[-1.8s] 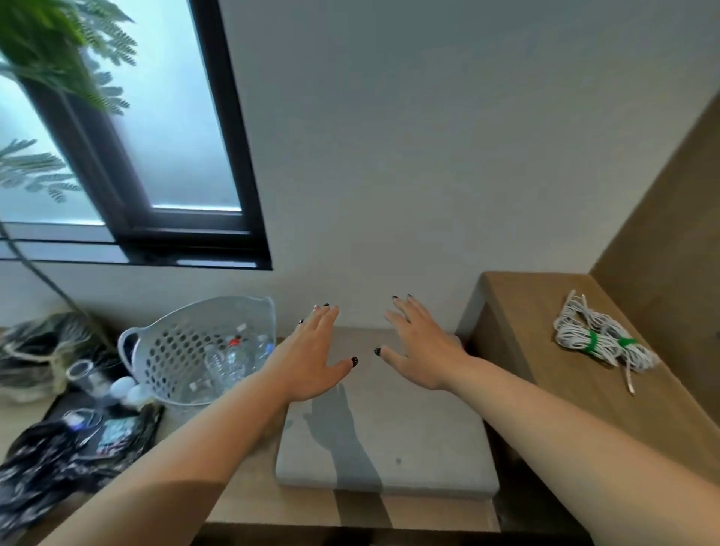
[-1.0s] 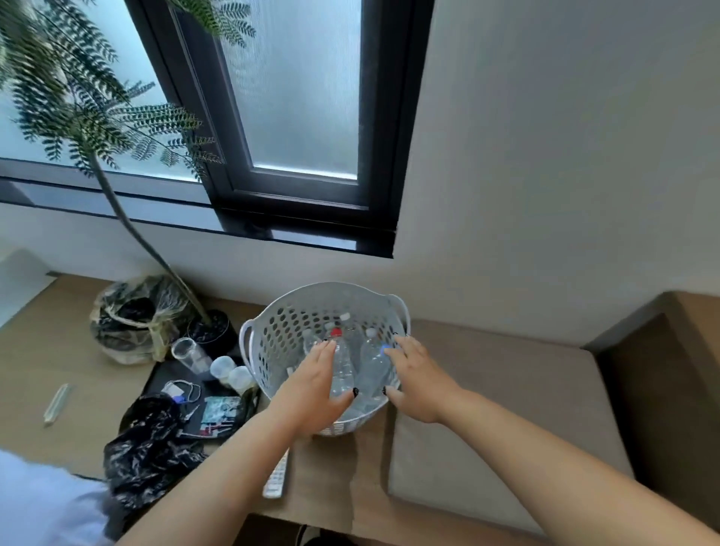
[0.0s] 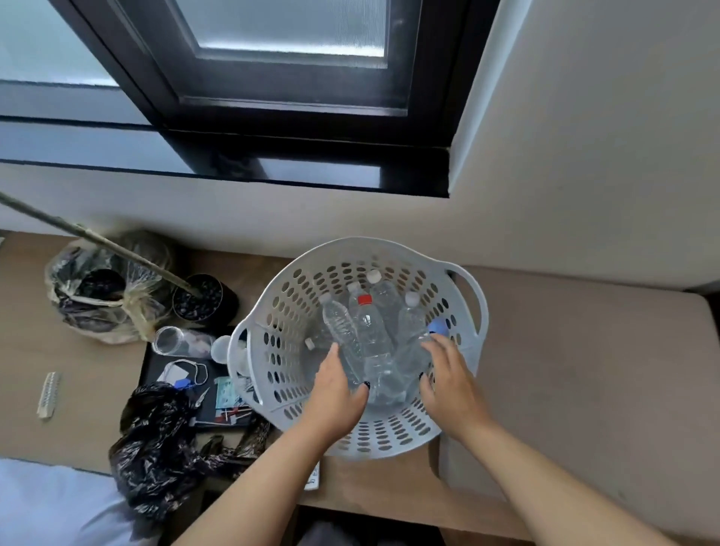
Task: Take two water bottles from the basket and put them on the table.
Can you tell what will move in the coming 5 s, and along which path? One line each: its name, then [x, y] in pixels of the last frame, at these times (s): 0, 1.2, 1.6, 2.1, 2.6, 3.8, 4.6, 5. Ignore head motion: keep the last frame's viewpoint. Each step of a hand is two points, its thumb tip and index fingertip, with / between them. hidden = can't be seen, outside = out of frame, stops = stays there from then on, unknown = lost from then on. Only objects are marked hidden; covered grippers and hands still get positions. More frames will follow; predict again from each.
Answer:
clear water bottle with white cap: [342, 334] [329, 349] [358, 364] [407, 368] [418, 377] [450, 427] outside hidden
clear water bottle with white cap: [366, 314] [366, 314] [366, 314] [366, 314] [369, 325] [342, 398] outside hidden
left hand: [368, 378]/[332, 339] [340, 348]/[326, 350] [364, 363]/[360, 353] [361, 346]/[353, 338] [380, 317]/[350, 330] [350, 347]/[354, 351] outside unknown
right hand: [425, 375]/[421, 344] [384, 344]/[386, 331] [373, 336]/[361, 347] [405, 330]/[389, 342] [405, 353]/[403, 355] [439, 388]/[424, 396] unknown

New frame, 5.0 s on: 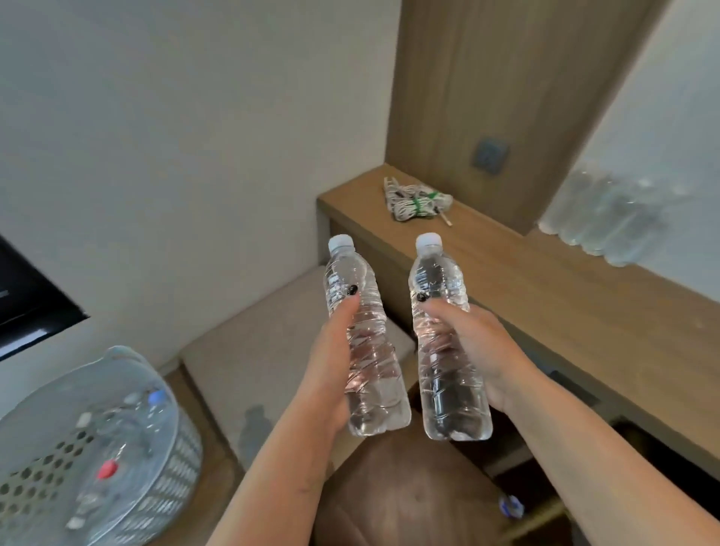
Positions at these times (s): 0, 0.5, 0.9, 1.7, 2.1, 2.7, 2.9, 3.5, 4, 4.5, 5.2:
clear water bottle with white cap: [446, 340] [605, 319] [640, 276] [694, 241] [685, 235] [671, 240] [669, 242] [662, 249] [657, 245] stops
clear water bottle with white cap: [363, 338] [526, 287] [574, 239] [635, 202] [632, 193] [634, 190] [637, 194] [650, 203] [670, 230] [696, 244] [705, 252]
left hand: [366, 297]/[383, 318] [538, 255]/[524, 281] [589, 215]/[570, 231] [655, 186]/[627, 203] [638, 185]/[627, 192] [639, 196]/[630, 192] [640, 205]/[633, 197] [660, 212]/[647, 204] [684, 238]/[672, 228] [708, 255]/[702, 238] [663, 220]/[683, 195]
right hand: [423, 306]/[422, 321] [596, 274]/[587, 285] [633, 224]/[631, 242] [680, 216]/[696, 221] [669, 219]/[691, 221] [655, 236]/[679, 227] [653, 236]/[671, 230] [653, 258]/[658, 262] [716, 220]/[711, 220] outside/[714, 229] [713, 240]/outside

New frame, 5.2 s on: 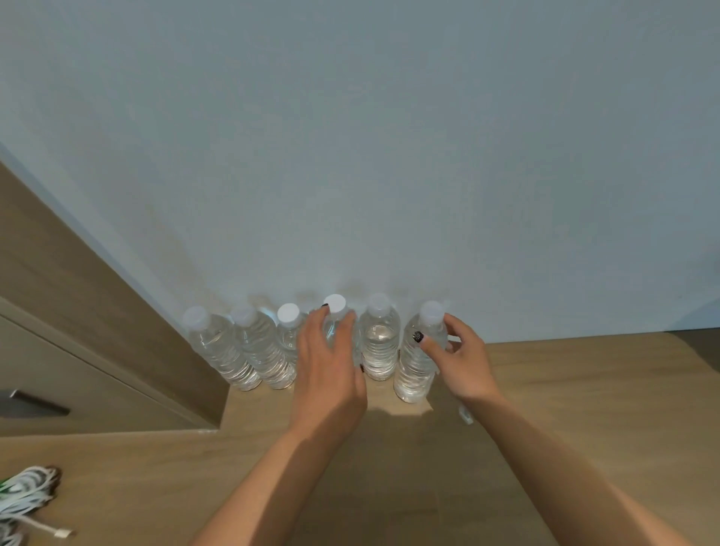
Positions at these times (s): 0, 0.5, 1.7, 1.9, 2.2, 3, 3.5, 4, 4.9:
clear water bottle with white cap: [421, 352] [415, 352] [407, 339] [407, 339] [407, 339] [407, 339] [407, 339] hidden hidden
left hand: [349, 363]/[347, 310] [339, 358]/[335, 304] [329, 366]/[306, 307] [320, 396]/[281, 320] [246, 499]/[170, 410] unknown
right hand: [417, 341]/[426, 316] [405, 349]/[401, 339] [407, 348]/[434, 282] [384, 385]/[383, 296] [325, 453]/[305, 350] outside unknown

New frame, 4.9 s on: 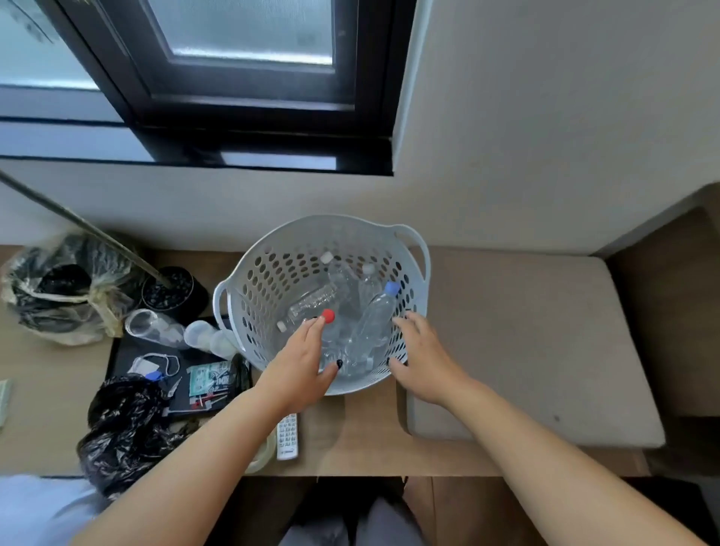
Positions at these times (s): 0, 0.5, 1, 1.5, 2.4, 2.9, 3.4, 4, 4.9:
clear water bottle with white cap: [338, 360] [338, 360] [325, 360] [320, 361] [352, 321] [391, 294] [416, 307] [425, 294] [681, 365]
clear water bottle with white cap: [369, 290] [369, 290] [369, 290] [369, 290] [369, 290] [368, 291] [367, 291] [344, 255] [471, 293]
left hand: [339, 357]/[324, 309] [337, 361]/[335, 332] [329, 373]/[329, 351] [332, 373]/[323, 352] [350, 305]/[349, 319] [362, 286]/[361, 289] [374, 293]/[362, 303] [352, 254]/[335, 252] [487, 208]/[509, 251]
right hand: [389, 356]/[396, 312] [378, 350]/[378, 329] [379, 347]/[381, 336] [381, 347]/[382, 340] [358, 317]/[359, 303] [393, 296]/[394, 283] [415, 307]/[417, 289] [424, 293]/[418, 280] [699, 358]/[696, 347]

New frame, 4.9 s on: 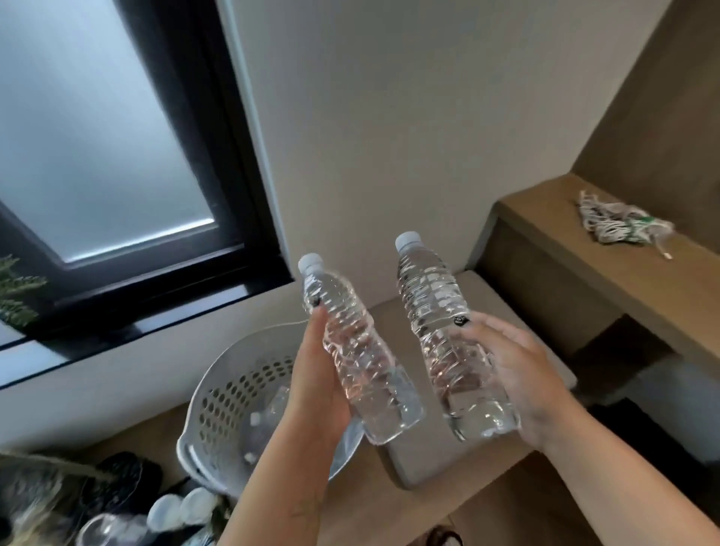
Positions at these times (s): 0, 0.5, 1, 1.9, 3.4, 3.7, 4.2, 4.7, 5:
clear water bottle with white cap: [450, 338] outside outside outside outside outside outside stops
clear water bottle with white cap: [358, 349] [573, 351] outside outside outside outside outside outside outside
left hand: [341, 302]/[369, 315] [608, 319]/[599, 322] outside outside outside outside outside outside outside
right hand: [459, 331]/[449, 328] [718, 385]/[717, 360] outside outside outside outside outside outside outside

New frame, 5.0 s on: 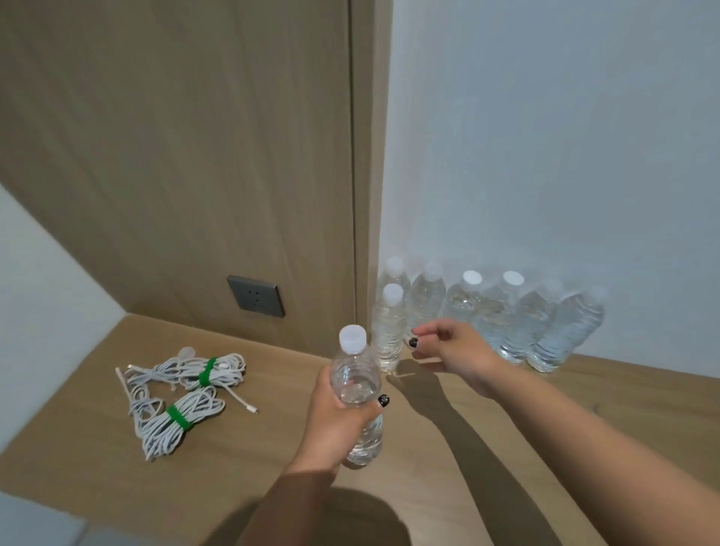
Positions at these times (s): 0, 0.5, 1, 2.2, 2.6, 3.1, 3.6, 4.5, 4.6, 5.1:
clear water bottle with white cap: [358, 396] [424, 382] [420, 368] [421, 335] [421, 333] [424, 339] stops
left hand: [382, 411]/[360, 369] [443, 403]/[426, 355] [432, 382]/[419, 338] [380, 355]/[391, 295] [378, 355]/[391, 293] [414, 331]/[394, 279] [463, 347]/[431, 271] outside outside unknown
right hand: [425, 343]/[420, 333] [445, 339]/[440, 322] [433, 334]/[423, 320] [424, 294]/[422, 307] [423, 290]/[419, 308] [456, 333]/[462, 294] [507, 349]/[507, 269] outside outside outside

